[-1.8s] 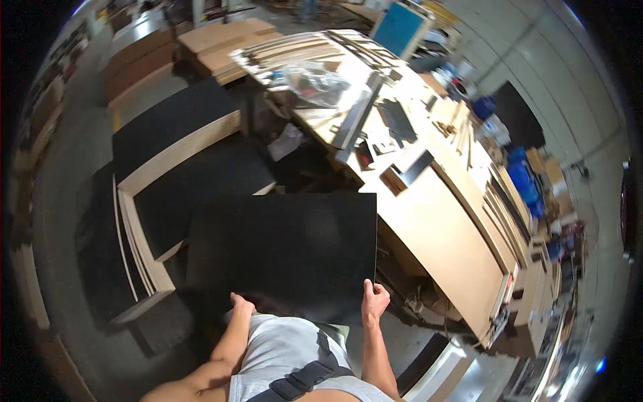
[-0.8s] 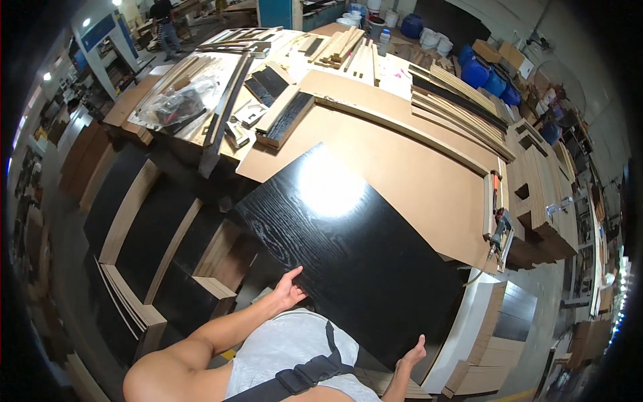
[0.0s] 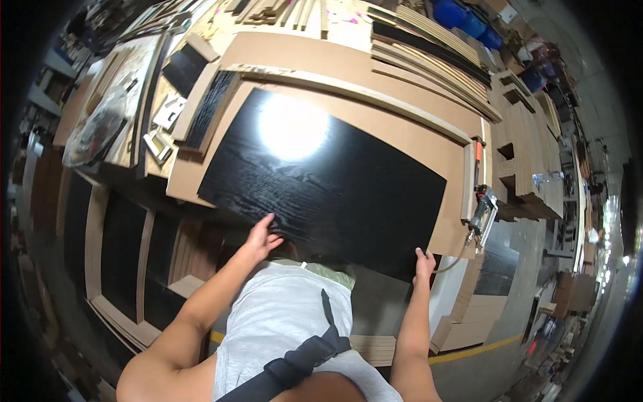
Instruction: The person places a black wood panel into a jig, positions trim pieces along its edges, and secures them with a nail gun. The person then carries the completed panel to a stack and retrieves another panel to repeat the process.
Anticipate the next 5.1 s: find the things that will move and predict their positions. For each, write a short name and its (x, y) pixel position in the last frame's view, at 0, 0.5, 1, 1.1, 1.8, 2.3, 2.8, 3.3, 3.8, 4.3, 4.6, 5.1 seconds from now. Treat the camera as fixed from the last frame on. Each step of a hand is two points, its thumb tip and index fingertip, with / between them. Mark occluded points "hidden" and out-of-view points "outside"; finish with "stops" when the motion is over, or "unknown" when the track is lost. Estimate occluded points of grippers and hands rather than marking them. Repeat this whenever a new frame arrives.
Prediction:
large black wood panel: (321, 183) (329, 188) (333, 189) (331, 191) (340, 175) (379, 98) (373, 83) (389, 77) stops
left hand: (270, 215)/(276, 218) (208, 194)/(188, 188) (211, 198)/(190, 188) (211, 200)/(190, 188) (200, 198)/(189, 176) (250, 26)/(240, 10) (274, 28)/outside (318, 35)/outside (319, 35)/outside (315, 25)/outside (318, 14)/outside (327, 15)/outside
right hand: (417, 249)/(421, 249) (412, 266)/(408, 275) (413, 270)/(406, 280) (409, 273)/(403, 281) (459, 258)/(460, 259) (529, 146)/(525, 148) (521, 120)/(514, 125) (518, 115)/(512, 121) (523, 120)/(516, 127) (400, 221)/(398, 222) (381, 259)/(382, 257) (396, 239)/(396, 237)

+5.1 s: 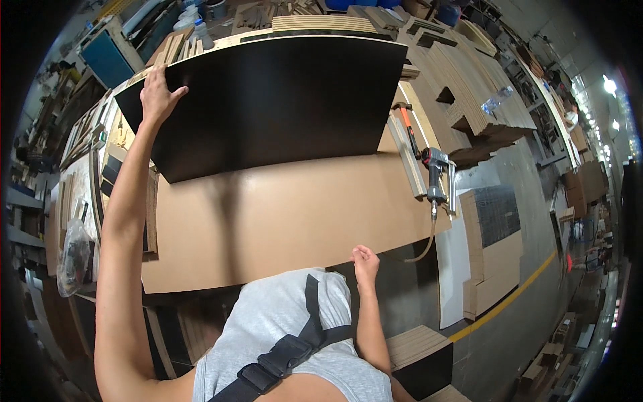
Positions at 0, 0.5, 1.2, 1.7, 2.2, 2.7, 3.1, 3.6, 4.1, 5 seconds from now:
large black wood panel: (271, 106) (270, 117) (282, 226) (282, 225) (295, 201) (298, 189) (298, 188) (298, 206) stops
long tan wood strip: (321, 82) (321, 82) (321, 82) (321, 82) (321, 82) (321, 82) (321, 82) (321, 82) (321, 82) (309, 95)
left hand: (182, 85)/(163, 63) (171, 105)/(150, 85) (213, 297)/(211, 272) (199, 274)/(176, 263) (205, 245)/(190, 239) (215, 230)/(206, 227) (221, 225)/(209, 225) (252, 209)/(224, 204) (296, 197)/(268, 187) (297, 199)/(269, 187)
right hand: (355, 249)/(356, 246) (372, 197)/(371, 195) (423, 252)/(408, 240) (379, 255)/(380, 265) (400, 219)/(396, 227) (407, 203)/(403, 213) (381, 216)/(377, 223) (368, 209)/(374, 202) (346, 85)/(355, 67) (334, 95)/(335, 67)

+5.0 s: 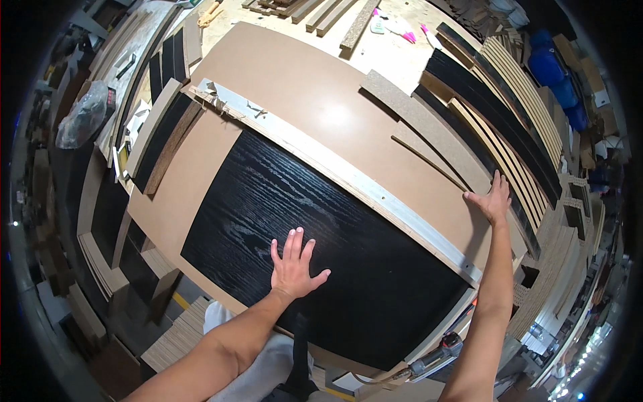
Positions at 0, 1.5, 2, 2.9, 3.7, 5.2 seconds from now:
pneumatic nail gun: (437, 355) (437, 355) (437, 355) (436, 348) (460, 360) (445, 313)
long black trim strip: (447, 146) (357, 212) (350, 224) (384, 235) (378, 222) (359, 212)
long tan wood strip: (447, 171) (431, 175) stops
left hand: (324, 272)/(310, 239) (334, 268)/(315, 232) (327, 258)/(306, 224) (392, 255)/(405, 242) (402, 255)/(415, 243) (349, 222)/(362, 179)
right hand: (467, 198)/(498, 171) (359, 259)/(378, 235) (359, 263)/(379, 248) (421, 354)/(437, 356) (447, 370)/(454, 361) (430, 333)/(438, 306)

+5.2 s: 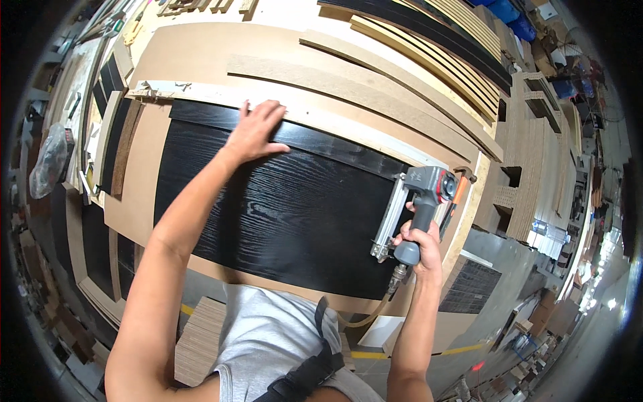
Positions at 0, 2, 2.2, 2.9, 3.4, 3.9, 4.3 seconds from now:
pneumatic nail gun: (417, 209) (248, 144) (247, 144) (189, 123) (182, 124) (263, 235) (344, 318)
long black trim strip: (291, 136) (294, 128) (295, 128) (319, 130) (316, 124) stops
left hand: (289, 151)/(287, 108) (188, 118)/(187, 114) (188, 119)/(188, 114) (188, 118)/(189, 113) (188, 117)/(190, 112) (185, 116)/(182, 108) (137, 129)/(107, 123)
right hand: (409, 234)/(408, 207) (243, 181)/(252, 151) (240, 179)/(251, 150) (188, 156)/(197, 129) (188, 155)/(193, 137) (260, 268)/(265, 243) (325, 328)/(344, 311)

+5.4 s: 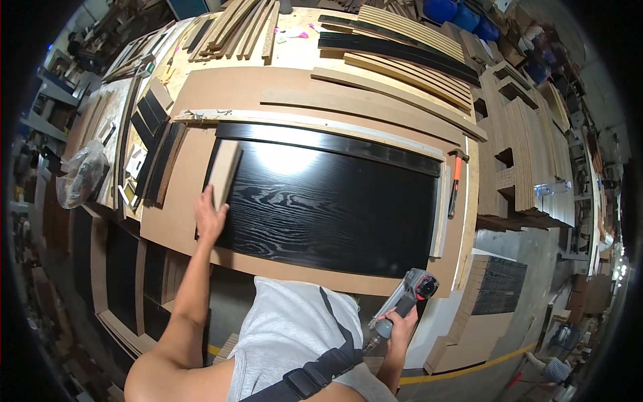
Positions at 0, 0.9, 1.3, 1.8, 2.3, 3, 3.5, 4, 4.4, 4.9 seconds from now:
pneumatic nail gun: (404, 301) (454, 300) (457, 302) (458, 300) (457, 300) (457, 303) (473, 271) (456, 199) (455, 197) (450, 233)
short black trim piece with tan back: (224, 175) (394, 221) (389, 222) (391, 220) (388, 230) (421, 229) (428, 218) stops
short black trim piece: (227, 181) (255, 205) stops
left hand: (224, 206)/(208, 186) (376, 238)/(371, 219) (375, 232)/(369, 219) (385, 235)/(378, 213) (372, 231)/(395, 226) (407, 254)/(418, 221) (418, 246)/(428, 215) (420, 248)/(429, 218) (420, 247)/(430, 216) (419, 246)/(423, 202)
right hand: (390, 312)/(400, 299) (446, 309)/(448, 301) (453, 311)/(453, 300) (453, 308)/(456, 297) (453, 307)/(456, 296) (451, 311)/(455, 299) (466, 281)/(468, 266) (452, 212)/(448, 201) (451, 209)/(446, 201) (447, 247)/(442, 234)

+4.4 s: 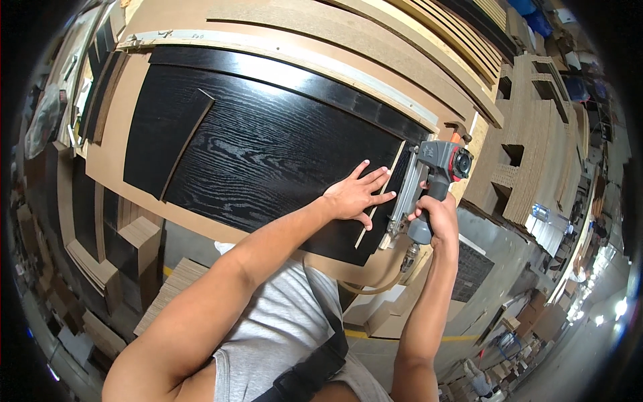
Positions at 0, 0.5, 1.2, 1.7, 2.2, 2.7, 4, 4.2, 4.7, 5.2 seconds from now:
pneumatic nail gun: (432, 186) (409, 228) (405, 241) (380, 281) (376, 280) (375, 291) (359, 291) (343, 282) (330, 263) (362, 239)
short black trim piece with tan back: (390, 199) (387, 201) (387, 207) (388, 206) (388, 210) (406, 236) stops
left hand: (370, 227)/(394, 194) (369, 225)/(389, 174) (368, 224)/(390, 173) (369, 222)/(390, 171) (368, 225)/(391, 172) (364, 297)/(380, 254) (366, 288)/(389, 284) (321, 210)/(377, 285) (319, 248)/(373, 251) (321, 176)/(376, 230)
right hand: (420, 201)/(419, 185) (399, 246)/(400, 225) (391, 261)/(394, 239) (366, 299)/(369, 280) (363, 296)/(367, 278) (352, 302)/(366, 296) (341, 350)/(341, 330) (330, 355)/(340, 328) (340, 352)/(361, 316) (366, 399)/(415, 341)

